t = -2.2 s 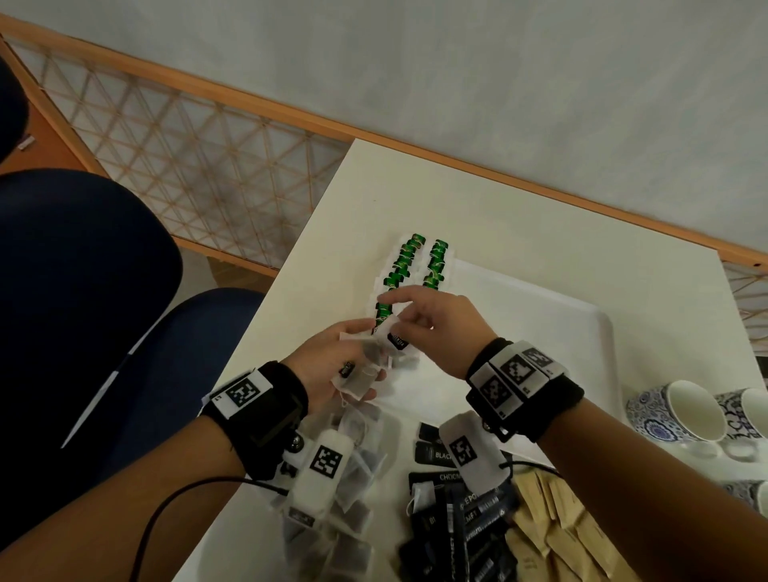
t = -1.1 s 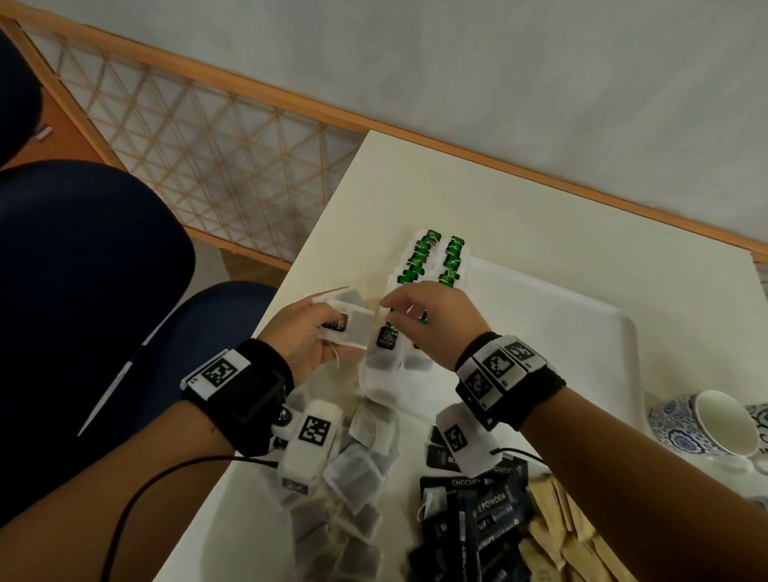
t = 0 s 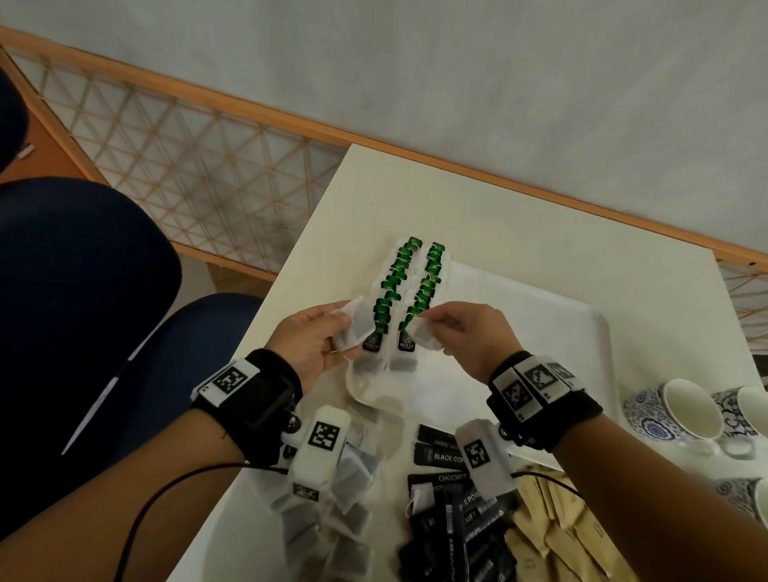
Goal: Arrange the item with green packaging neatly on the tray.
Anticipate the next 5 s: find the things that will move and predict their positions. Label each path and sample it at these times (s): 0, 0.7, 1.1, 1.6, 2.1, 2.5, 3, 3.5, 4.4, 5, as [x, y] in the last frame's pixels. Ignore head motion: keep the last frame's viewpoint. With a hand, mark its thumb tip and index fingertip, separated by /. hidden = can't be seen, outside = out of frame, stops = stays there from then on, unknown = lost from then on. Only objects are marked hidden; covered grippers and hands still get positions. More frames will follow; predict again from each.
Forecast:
tea bag with green tag: [422, 332] [408, 345] [400, 364] [405, 356] [405, 356] [405, 356] [405, 356] [409, 340] stops
tea bag with green tag: [353, 324] [339, 327] [340, 334] [377, 341] [368, 361] [374, 353] [374, 353] [382, 338] stops
left hand: [350, 320]/[355, 307] [351, 323]/[350, 300] [341, 322]/[352, 311] [364, 334]/[388, 322] [350, 361]/[359, 346] [382, 368]/[348, 323] [377, 365]/[364, 309] [385, 351]/[375, 302] [374, 294]/[367, 261] [371, 281]/[365, 250]
right hand: [433, 323]/[417, 315] [415, 335]/[409, 334] [401, 350]/[392, 347] [386, 322]/[373, 314] [372, 354]/[362, 347] [394, 335]/[400, 309] [396, 365]/[441, 319] [390, 353]/[418, 322] [446, 316]/[453, 291] [454, 299]/[455, 278]

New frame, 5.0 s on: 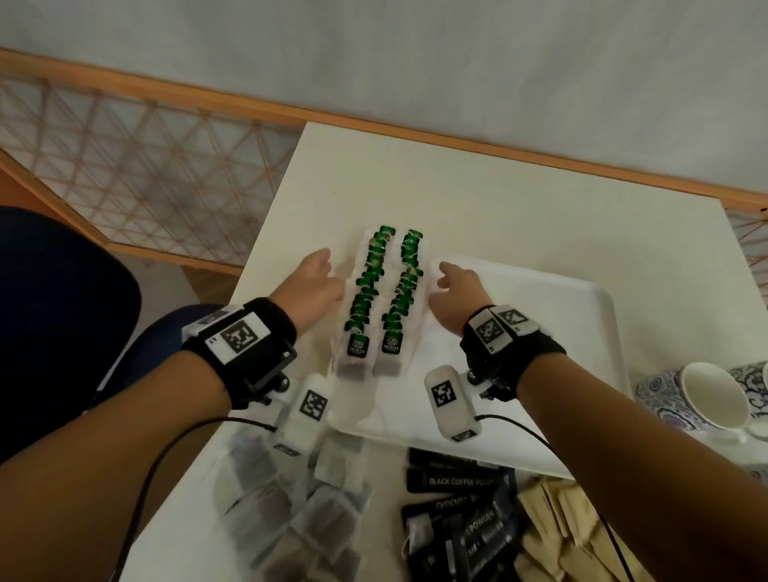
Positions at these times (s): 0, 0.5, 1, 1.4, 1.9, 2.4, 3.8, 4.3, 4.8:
pile of loose tea bags: [300, 510] [308, 560] [320, 545] [324, 519] [335, 558] [325, 539] [349, 543] stops
tea bag with green tag: hidden hidden hidden hidden hidden hidden [323, 483] [389, 394] [393, 385]
tea bag with green tag: hidden hidden hidden hidden hidden hidden [276, 542] [271, 509] [276, 510]
left hand: [338, 289]/[330, 251] [276, 539]/[269, 490] outside/[367, 553] outside/[378, 560] [237, 515]/[259, 503] [299, 527]/[288, 449] [330, 450]/[354, 468] [322, 447]/[318, 447] [323, 432]/[318, 430]
right hand: [437, 296]/[437, 270] [388, 490]/[370, 472] [409, 550]/[404, 540] [438, 509]/[438, 509] [396, 481]/[372, 445] [306, 544]/[307, 460] [320, 498]/[303, 405] [404, 381]/[386, 352] [416, 371]/[390, 358]

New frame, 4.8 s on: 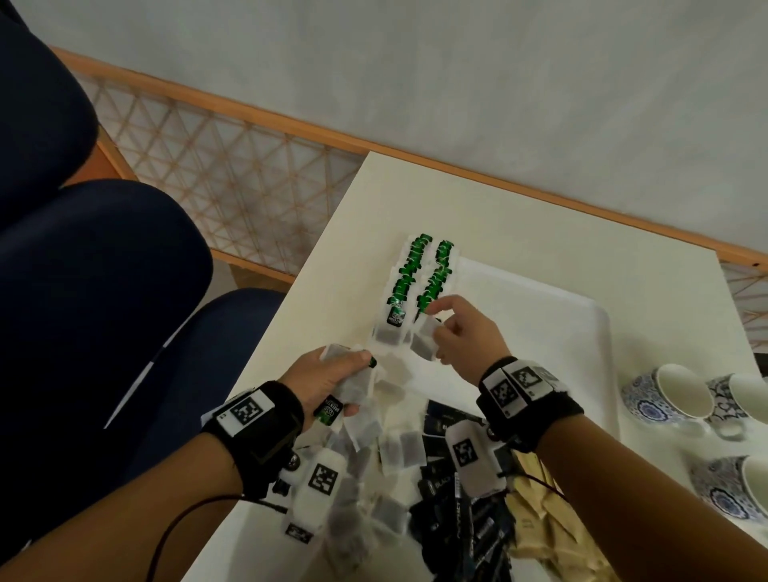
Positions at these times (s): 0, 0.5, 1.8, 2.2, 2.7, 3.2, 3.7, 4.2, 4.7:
tea bag with green tag: hidden hidden [385, 373] [396, 346] [394, 334] [389, 321] [391, 324] stops
tea bag with green tag: [362, 366] [370, 343] [376, 338] [372, 341] [352, 340] [363, 335] [389, 329] [418, 341] [419, 337]
tea bag with green tag: [331, 408] [329, 385] [342, 382] [337, 383] [316, 381] [326, 377] [340, 381] [342, 374] [349, 369]
left hand: [373, 354]/[365, 361] [367, 340]/[364, 339] [373, 335]/[378, 334] [367, 338]/[368, 335] [343, 339]/[347, 333] [350, 339]/[358, 327] [375, 343]/[377, 331] [355, 350]/[371, 332] [370, 346]/[378, 327]
right hand: [443, 328]/[425, 315] [438, 317]/[425, 318] [395, 357]/[378, 323] [400, 342]/[401, 338] [403, 325]/[385, 313] [395, 310]/[383, 303] [399, 321]/[395, 319] [424, 331]/[412, 328] [420, 316]/[416, 308]

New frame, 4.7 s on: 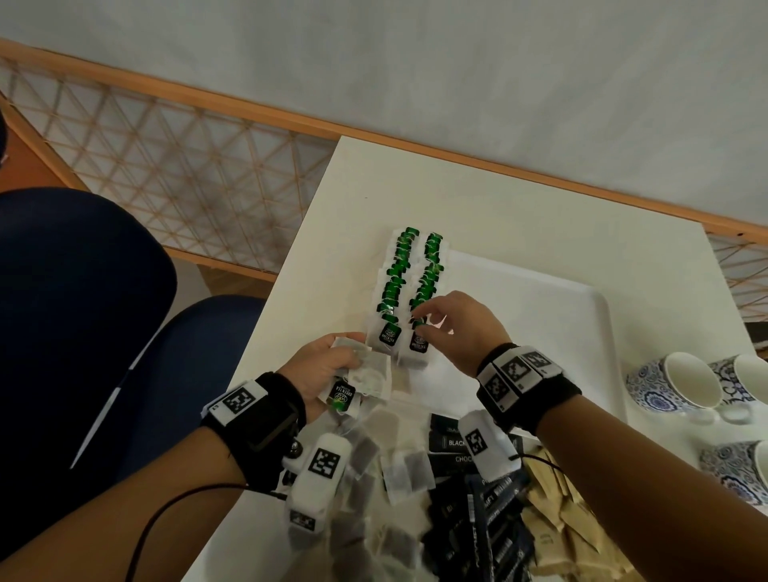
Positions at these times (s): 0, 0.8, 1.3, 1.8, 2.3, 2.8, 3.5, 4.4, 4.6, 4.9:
tea bag with green tag: [370, 371] [385, 341] [378, 346] [381, 348] hidden hidden [382, 347] hidden hidden hidden
tea bag with green tag: [342, 394] [316, 393] [303, 380] [324, 375] [349, 363] [391, 357] [408, 362] hidden hidden hidden
tea bag with green tag: hidden hidden hidden hidden hidden hidden [341, 369] [370, 356] [386, 344] [380, 367]
tea bag with green tag: hidden hidden hidden hidden hidden hidden hidden hidden [350, 367] [314, 356]
left hand: [363, 365]/[371, 342] [335, 360]/[340, 346] [321, 343]/[324, 332] [330, 337]/[344, 329] [343, 348]/[354, 326] [391, 375]/[395, 361] [325, 366]/[353, 344] [363, 362]/[372, 338] [340, 364]/[347, 340] [306, 344]/[311, 324]
right hand: [415, 325]/[410, 316] [399, 329]/[391, 325] [383, 336]/[379, 330] [382, 335]/[381, 312] [377, 351]/[363, 351] [409, 349]/[380, 349] [420, 355]/[402, 343] [379, 351]/[367, 345] [396, 328]/[383, 327] [380, 353]/[371, 355]

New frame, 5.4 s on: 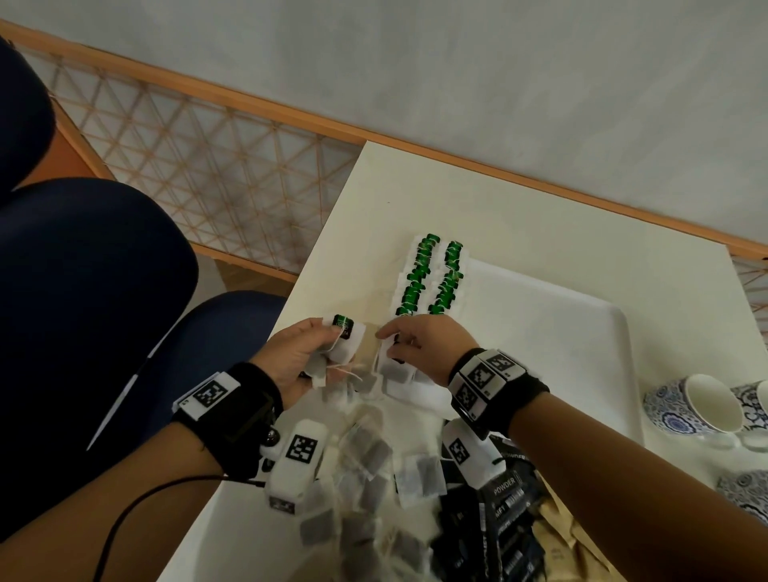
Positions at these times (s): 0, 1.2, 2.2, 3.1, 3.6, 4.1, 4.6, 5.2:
tea bag with green tag: [343, 337] [431, 376] [432, 375] [432, 375] [432, 375] hidden hidden hidden
tea bag with green tag: [317, 367] [333, 370] [394, 350] [397, 343] [408, 337] [395, 374] [399, 374] hidden
tea bag with green tag: hidden [365, 384] [365, 384] [365, 384] [365, 384] [356, 380] [335, 364] [369, 336]
left hand: [339, 329]/[345, 327] [326, 369]/[354, 333] [382, 349]/[388, 330] [396, 351]/[391, 323] [391, 352]/[390, 325] [367, 389]/[353, 379] [340, 360]/[335, 375] [372, 339]/[384, 330]
right hand: [393, 346]/[377, 334] [438, 359]/[426, 357] [383, 374]/[387, 331] [409, 332]/[414, 314] [419, 333]/[410, 304] [399, 370]/[378, 353] [396, 342]/[382, 326] [398, 362]/[394, 358]

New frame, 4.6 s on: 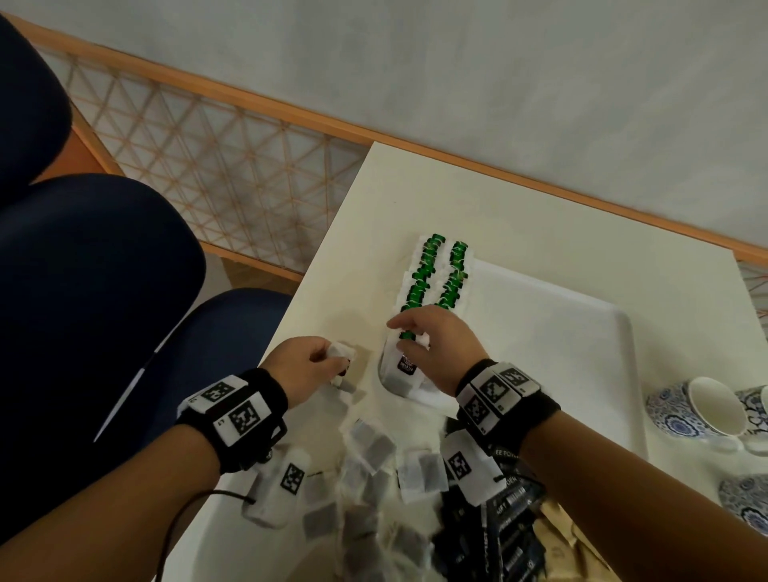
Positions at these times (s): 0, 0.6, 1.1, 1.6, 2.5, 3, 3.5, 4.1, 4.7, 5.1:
tea bag with green tag: hidden [400, 356] [409, 347] [426, 366] [440, 378] [443, 372] [443, 372] [443, 372] [448, 340] [450, 338]
tea bag with green tag: [341, 359] [375, 332] [386, 344] [390, 374] [388, 348] [413, 356] [407, 372] [405, 359] [400, 345] [399, 346]
left hand: [345, 356]/[340, 371] [377, 336]/[389, 327] [418, 367]/[413, 354] [431, 364]/[425, 345] [386, 350]/[396, 329] [381, 347]/[383, 329] [410, 382]/[386, 356] [415, 379]/[386, 319] [412, 367]/[396, 309] [391, 373]/[377, 309]
right hand: [400, 339]/[387, 323] [402, 358]/[399, 354] [402, 333]/[408, 342] [417, 359]/[406, 343] [427, 345]/[423, 338] [416, 348]/[407, 342] [413, 356]/[412, 344] [424, 380]/[463, 345] [422, 364]/[438, 335] [428, 373]/[456, 321]

